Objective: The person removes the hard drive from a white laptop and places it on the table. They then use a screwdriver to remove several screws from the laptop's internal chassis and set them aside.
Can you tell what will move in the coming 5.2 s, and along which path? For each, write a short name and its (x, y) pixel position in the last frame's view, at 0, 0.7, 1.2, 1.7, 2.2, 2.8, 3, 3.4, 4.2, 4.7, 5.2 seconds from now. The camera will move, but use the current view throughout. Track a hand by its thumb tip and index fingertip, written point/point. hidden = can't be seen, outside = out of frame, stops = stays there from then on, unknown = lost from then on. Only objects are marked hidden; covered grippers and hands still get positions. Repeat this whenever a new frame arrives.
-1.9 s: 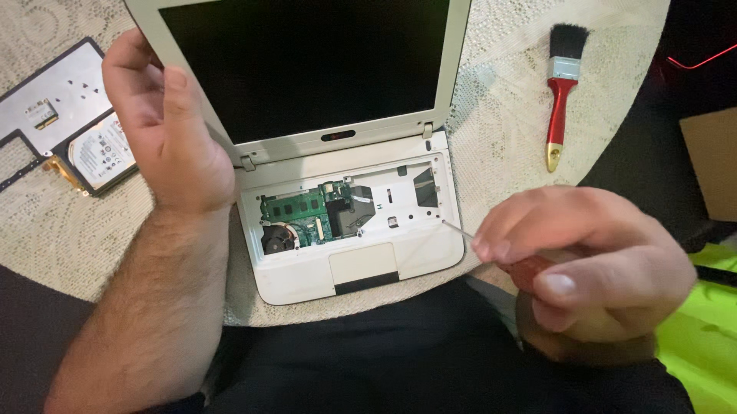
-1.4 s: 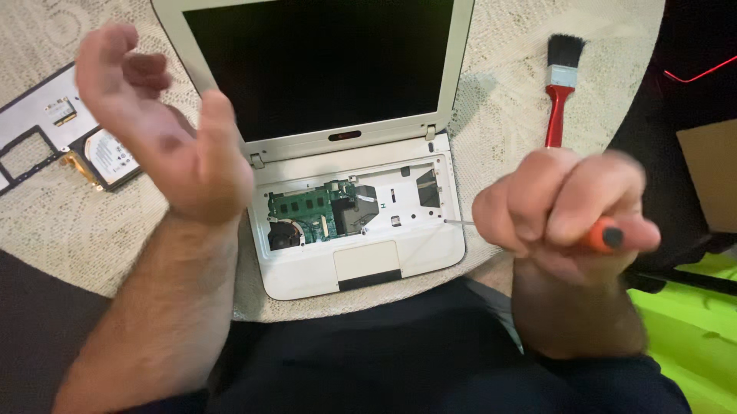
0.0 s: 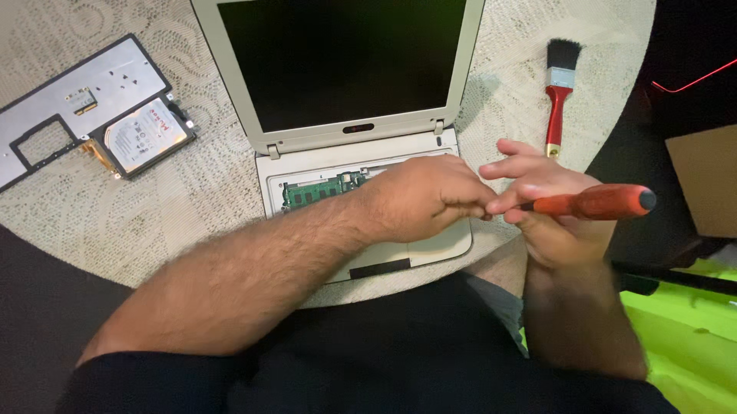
orange-handled screwdriver: (570, 205) (557, 196) (561, 202) (558, 193) (557, 201) (560, 207) (553, 206) (557, 199) (553, 206) (576, 187) (574, 190)
left hand: (477, 208)/(484, 218) (493, 219)/(478, 205) (492, 224)/(477, 210) (479, 217)/(472, 211) (483, 224)/(469, 210) (480, 221)/(470, 215) (486, 231)/(458, 210) (483, 217)/(475, 217) (484, 229)/(463, 214) (428, 196)/(425, 184) (414, 228)/(410, 218)
right hand: (504, 222)/(528, 191) (498, 210)/(498, 200) (475, 215)/(494, 189) (499, 203)/(525, 181) (477, 211)/(501, 196) (478, 227)/(504, 189) (479, 212)/(499, 190) (494, 211)/(515, 185) (476, 214)/(496, 197) (515, 200)/(535, 172) (512, 198)/(529, 177)

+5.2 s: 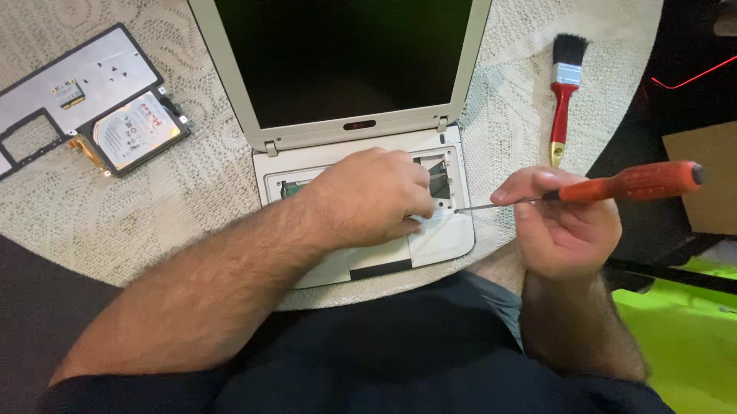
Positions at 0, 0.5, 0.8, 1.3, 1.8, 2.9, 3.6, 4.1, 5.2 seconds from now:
orange-handled screwdriver: (585, 192) (578, 202) (576, 200) (585, 208) (574, 205) (572, 206) (562, 211) (583, 194) (578, 134)
left hand: (418, 228)/(414, 218) (414, 239)/(408, 219) (414, 239)/(408, 221) (420, 243)/(428, 217) (479, 213)/(480, 219) (491, 233)/(469, 210) (492, 229)/(466, 215) (422, 229)/(425, 203) (364, 176)/(374, 184)
right hand: (520, 199)/(539, 178) (516, 208)/(530, 183) (516, 204)/(531, 190) (500, 202)/(533, 225) (495, 205)/(510, 219) (496, 213)/(523, 193) (482, 219)/(501, 206) (523, 205)/(540, 174) (520, 141)/(538, 118)

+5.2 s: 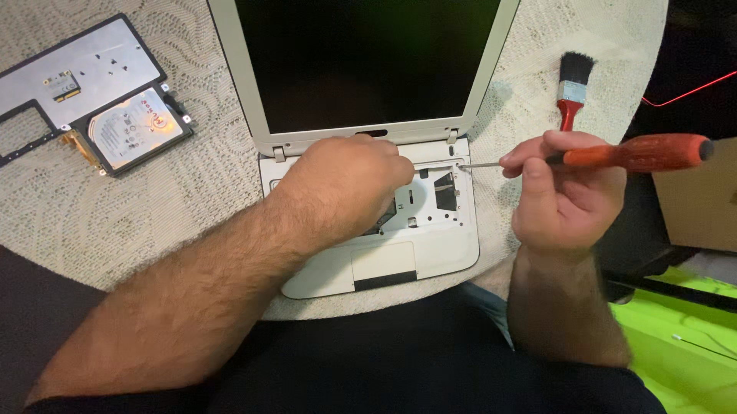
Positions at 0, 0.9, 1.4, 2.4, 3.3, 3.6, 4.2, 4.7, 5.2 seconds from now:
orange-handled screwdriver: (593, 156) (599, 128) (602, 132) (546, 108) (541, 127) (534, 127) (539, 127) (554, 131) (546, 130)
left hand: (371, 186)/(381, 194) (384, 199)/(383, 191) (394, 202)/(383, 196) (498, 144)/(501, 146) (485, 154)/(479, 155) (493, 158)/(481, 153) (485, 162)/(477, 153) stops
right hand: (534, 160)/(554, 138) (598, 143)/(620, 61) (688, 146)/(583, 124) (493, 150)/(509, 132) (513, 152)/(496, 145) (490, 153)/(495, 146) (490, 155)/(497, 145) (500, 158)/(499, 138) (492, 151)/(500, 145)

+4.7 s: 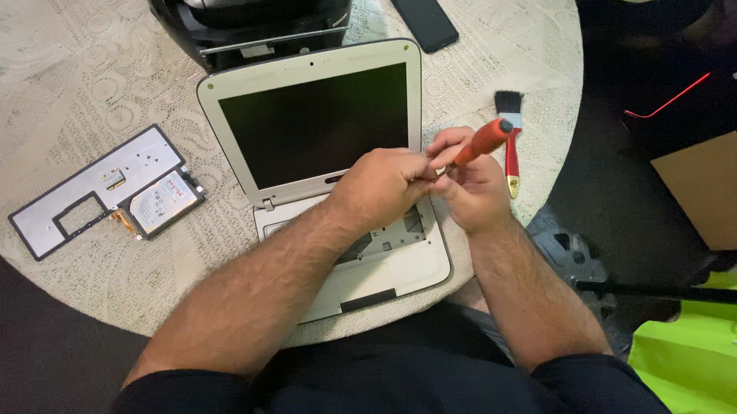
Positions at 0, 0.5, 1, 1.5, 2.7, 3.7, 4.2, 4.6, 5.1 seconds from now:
orange-handled screwdriver: (472, 151) (469, 151) (443, 143) (455, 154) (494, 142) (502, 150) (498, 153) (498, 158) (518, 160)
left hand: (436, 186)/(427, 182) (432, 188)/(423, 180) (421, 187)/(429, 178) (426, 190)/(422, 184) (377, 231)/(375, 211) (382, 227)/(372, 215) (383, 227)/(376, 213) (381, 227)/(378, 210) (388, 224)/(380, 210)
right hand: (433, 178)/(435, 164) (429, 174)/(438, 169) (428, 170)/(433, 167) (428, 172)/(436, 170) (449, 165)/(452, 148) (454, 168)/(457, 157) (452, 172)/(453, 162) (450, 175)/(453, 164) (462, 177)/(471, 164)

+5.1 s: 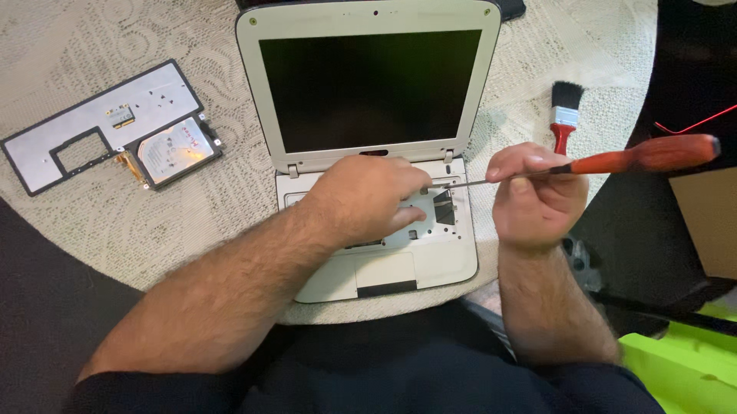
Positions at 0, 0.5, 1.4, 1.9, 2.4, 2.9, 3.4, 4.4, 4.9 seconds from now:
orange-handled screwdriver: (587, 166) (590, 162) (580, 126) (545, 177) (452, 319) (496, 307) (491, 248) (590, 230) (323, 176)
left hand: (422, 214)/(415, 197) (429, 197)/(421, 198) (284, 212)/(292, 206) (405, 257)/(399, 254) (420, 292)/(418, 288) (229, 215)/(256, 198) (38, 150)/(36, 150) (241, 190)/(245, 161) (245, 137)/(243, 117)
right hand: (515, 175)/(529, 162) (511, 176)/(530, 162) (527, 148)/(540, 133) (520, 173)/(528, 182) (427, 318)/(415, 277) (492, 326)/(455, 251) (480, 223)/(483, 215) (566, 228)/(555, 216) (312, 205)/(312, 194)

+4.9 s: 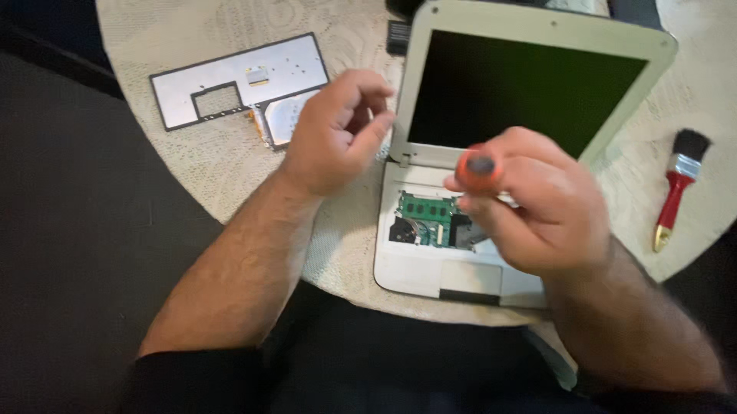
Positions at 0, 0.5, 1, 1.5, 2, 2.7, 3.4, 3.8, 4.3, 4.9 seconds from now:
orange-handled screwdriver: (476, 173) (479, 171) (476, 174) (474, 157) (395, 169) (486, 163) (451, 152) (446, 154) (460, 152) (439, 130)
left hand: (387, 118)/(393, 100) (396, 185)/(404, 183) (412, 183)/(414, 179) (422, 185)/(416, 182) (420, 192)/(413, 186) (424, 190)/(431, 196) (428, 193)/(414, 184) (430, 196)/(407, 178) (412, 182)/(424, 189) (428, 197)/(400, 173)
right hand: (462, 198)/(452, 187) (434, 179)/(430, 173) (428, 181)/(426, 174) (419, 179)/(427, 165) (450, 159)/(451, 164) (535, 133)/(458, 175) (442, 190)/(423, 137) (447, 198)/(440, 133) (476, 117)/(430, 131) (404, 166)/(409, 130)

